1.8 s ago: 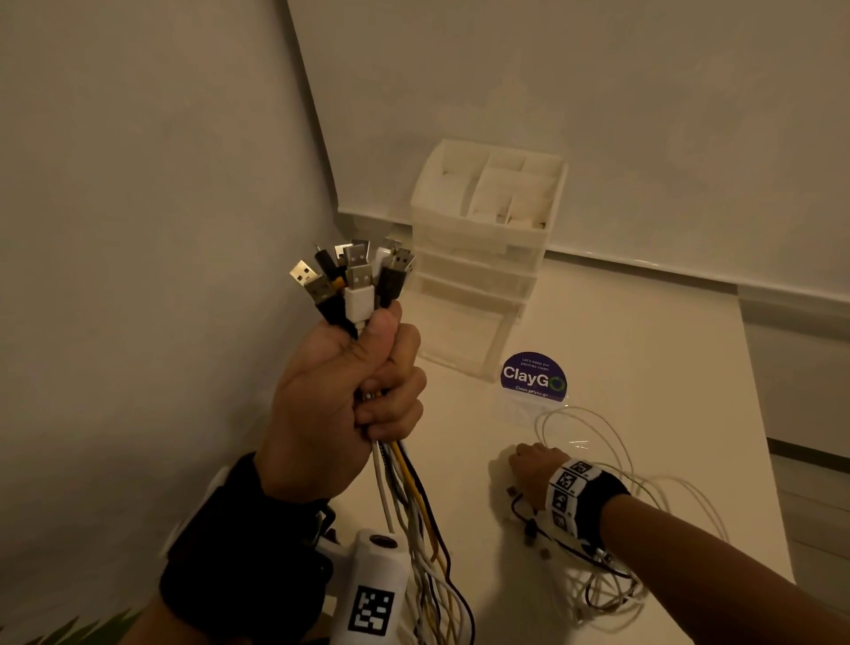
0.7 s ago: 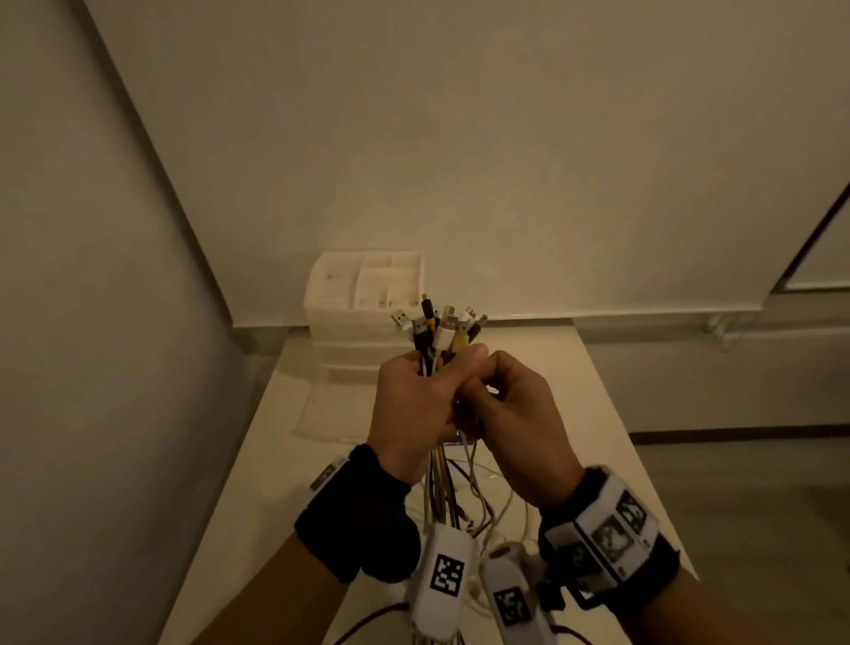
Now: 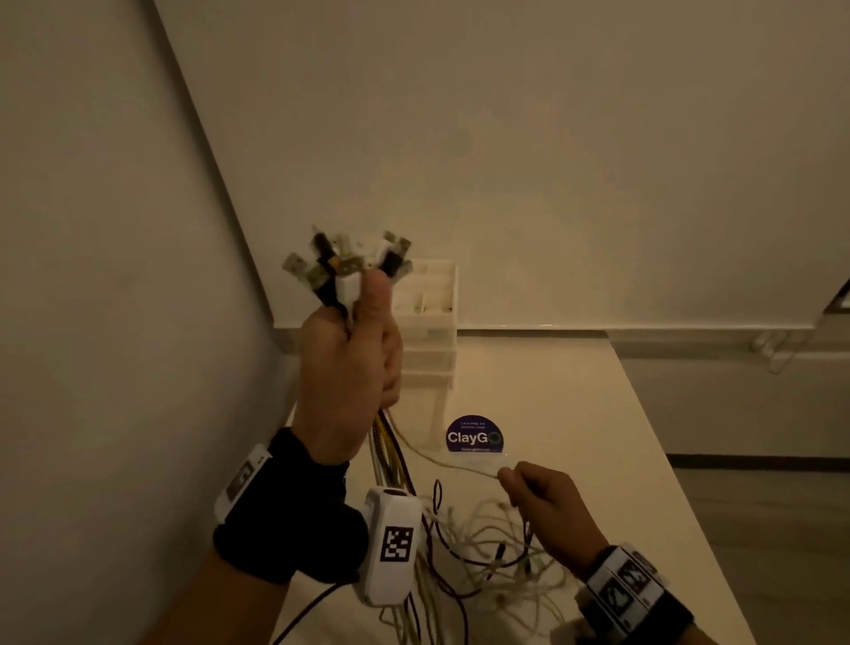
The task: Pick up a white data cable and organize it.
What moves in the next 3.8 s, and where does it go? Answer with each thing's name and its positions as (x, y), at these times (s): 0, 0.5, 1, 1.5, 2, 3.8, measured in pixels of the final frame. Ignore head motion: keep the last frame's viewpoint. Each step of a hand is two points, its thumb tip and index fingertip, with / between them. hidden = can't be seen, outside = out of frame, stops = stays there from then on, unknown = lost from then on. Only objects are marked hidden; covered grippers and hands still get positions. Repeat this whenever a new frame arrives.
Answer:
bundle of USB cables: (351, 299) (478, 387) (354, 311) (503, 379) (373, 323) hidden
white data cable: (465, 468) (518, 434) (494, 384) (546, 424) (472, 393) hidden
black cable: (475, 545) (509, 492) (515, 549) (538, 504) (515, 519) (513, 522)
left hand: (388, 278)/(385, 350) (507, 386)/(516, 396) (393, 293)/(389, 301) (531, 377)/(535, 362) (409, 297)/(408, 318) unknown
right hand: (501, 471)/(523, 509) (524, 386)/(510, 417) (529, 423)/(537, 457) (548, 379)/(560, 406) (517, 465)/(511, 480) unknown

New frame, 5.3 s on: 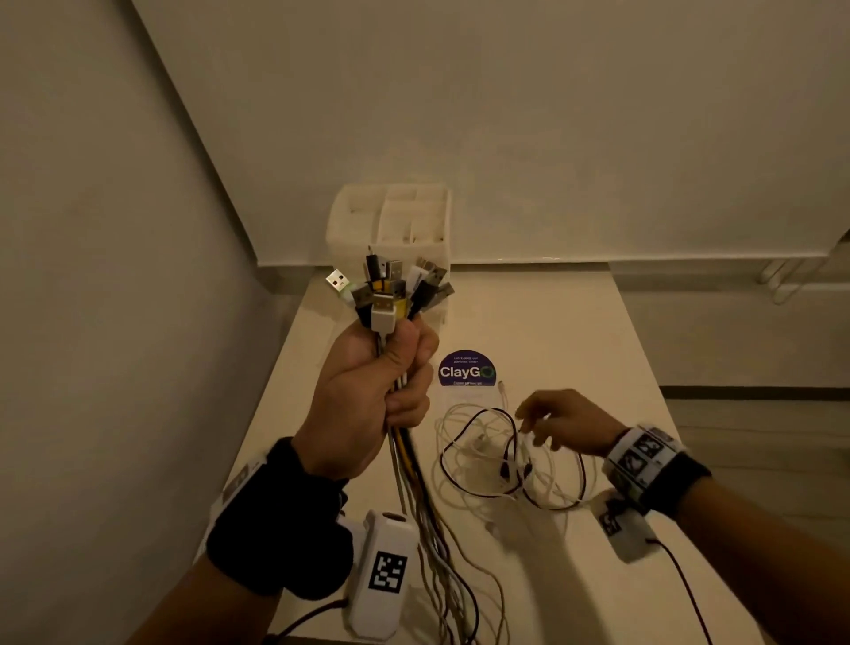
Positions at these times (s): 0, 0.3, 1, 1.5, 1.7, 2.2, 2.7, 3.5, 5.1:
bundle of USB cables: (386, 326) (395, 297) (397, 275) (483, 272) (464, 280) (318, 232) (480, 335) (441, 292) hidden
white data cable: (506, 415) (506, 415) (520, 326) (511, 326) (500, 333) (441, 391) (499, 385) (498, 342) hidden
black cable: (507, 463) (507, 463) (507, 463) (507, 463) (507, 463) (507, 463) (506, 434) (506, 448) (497, 467)
left hand: (409, 323)/(418, 357) (419, 291)/(414, 327) (431, 279)/(412, 306) (531, 268)/(527, 285) (496, 259)/(505, 297) (329, 211)/(361, 286) (507, 347)/(510, 340) (470, 278)/(482, 259) unknown
right hand: (536, 432)/(520, 422) (506, 387)/(523, 395) (524, 265)/(521, 275) (509, 296)/(511, 306) (498, 333)/(507, 342) (472, 420)/(484, 448) (509, 376)/(511, 408) (490, 382)/(485, 397) unknown

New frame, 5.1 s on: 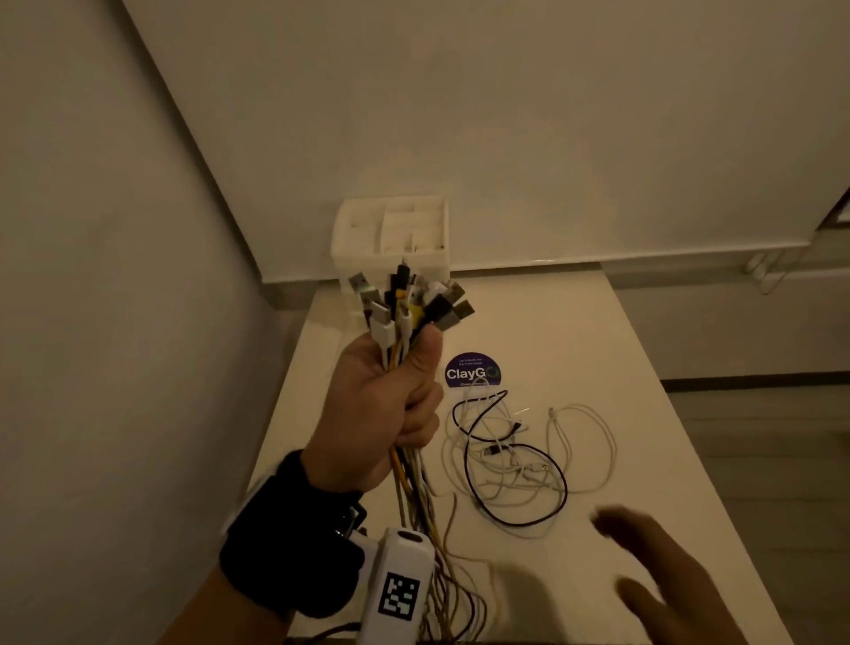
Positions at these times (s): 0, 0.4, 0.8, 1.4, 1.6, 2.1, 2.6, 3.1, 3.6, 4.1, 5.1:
bundle of USB cables: hidden (399, 402) (381, 420) (387, 422) (398, 405) (422, 372) (465, 322) (459, 312) (389, 281) (471, 334) (496, 330)
white data cable: (584, 446) (584, 446) (584, 446) (584, 446) (584, 446) (578, 407) (554, 276) (500, 321) (482, 360) (544, 304) (564, 288)

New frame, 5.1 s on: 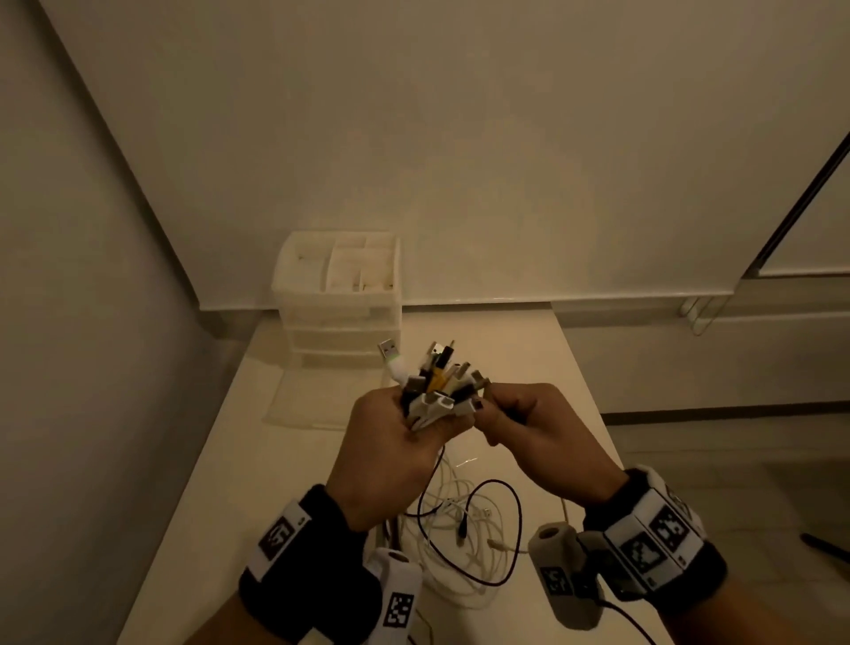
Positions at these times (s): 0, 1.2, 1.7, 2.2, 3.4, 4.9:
bundle of USB cables: (433, 402) (275, 417) (345, 496) (319, 405) (268, 434) (267, 333)
white data cable: (483, 407) outside hidden hidden hidden hidden
white data cable: (453, 562) (453, 562) (453, 562) (453, 562) (443, 563) (405, 454)
left hand: (469, 407)/(472, 388) (324, 411)/(292, 466) (401, 513)/(368, 563) (365, 443)/(315, 508) (301, 422)/(280, 472) (309, 307)/(283, 364)

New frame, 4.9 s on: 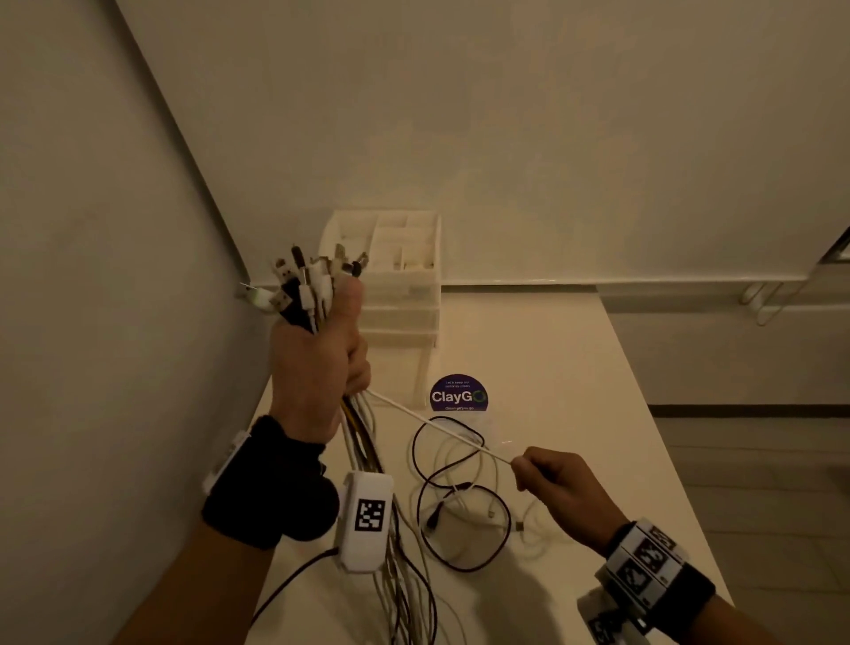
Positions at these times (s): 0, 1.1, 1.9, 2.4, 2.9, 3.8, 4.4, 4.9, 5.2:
bundle of USB cables: (316, 306) (341, 339) (332, 365) (299, 380) (350, 381) (345, 346) (303, 434) (294, 358) (312, 339)
white data cable: (445, 428) (490, 458) (446, 517) outside outside hidden hidden hidden hidden
white data cable: (458, 485) (458, 485) (458, 485) (458, 485) (458, 485) (458, 485) (458, 485) (458, 485) (483, 488)
left hand: (355, 282)/(330, 336) (382, 329)/(374, 335) (370, 359)/(351, 391) (351, 373)/(336, 411) (416, 388)/(368, 426) (420, 386)/(350, 469) (386, 430)/(325, 477) (365, 354)/(314, 386) (364, 345)/(326, 377)
right hand: (514, 455)/(525, 490) (539, 486)/(563, 533) (562, 578)/(584, 620) unknown

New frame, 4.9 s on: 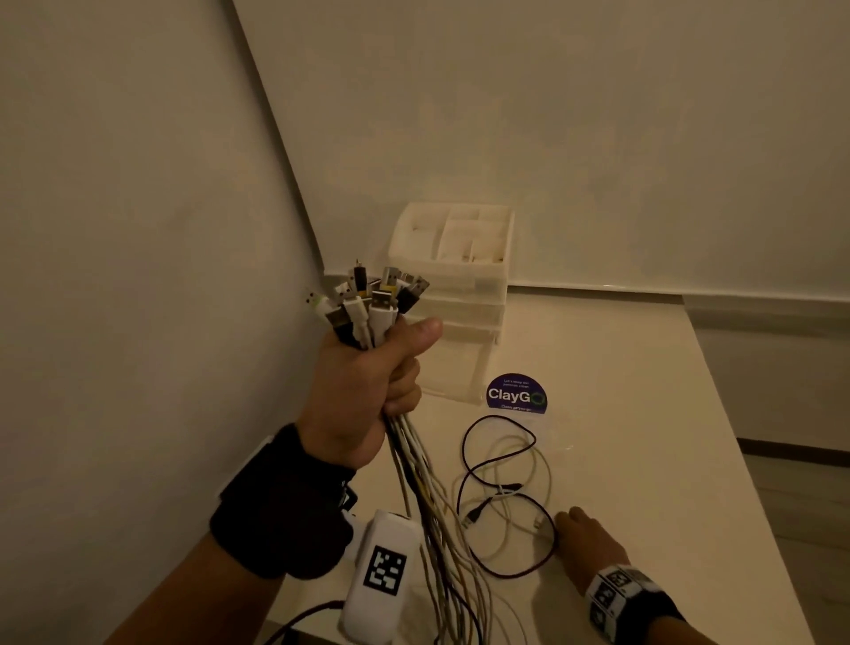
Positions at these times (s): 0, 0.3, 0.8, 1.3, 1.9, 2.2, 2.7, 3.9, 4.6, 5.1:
bundle of USB cables: (371, 327) (388, 312) (475, 296) (507, 313) (409, 259) (521, 346) (547, 349) (533, 351) (371, 299) (357, 308)
white data cable: (511, 481) (541, 491) (561, 417) (558, 414) (538, 410) (569, 430) (619, 442) (531, 417) (502, 336) (457, 496)
black cable: (505, 495) (505, 495) (505, 495) (505, 495) (505, 495) (560, 502) (564, 492) (583, 478) (541, 462) (541, 462)
left hand: (438, 330)/(386, 356) (437, 323)/(397, 349) (520, 286)/(496, 324) (566, 313)/(557, 323) (458, 237)/(433, 290) (550, 368)/(561, 348) (561, 366)/(570, 363) (533, 365)/(550, 356) (402, 292)/(395, 312) (400, 299)/(411, 316)
right hand: (554, 537)/(552, 532) (568, 488)/(578, 490) (572, 331)/(557, 325) (553, 326)/(581, 332) (580, 413)/(607, 460) (597, 412)/(609, 430) (609, 361)/(597, 401) (588, 357)/(582, 388) (598, 411)/(591, 430) unknown

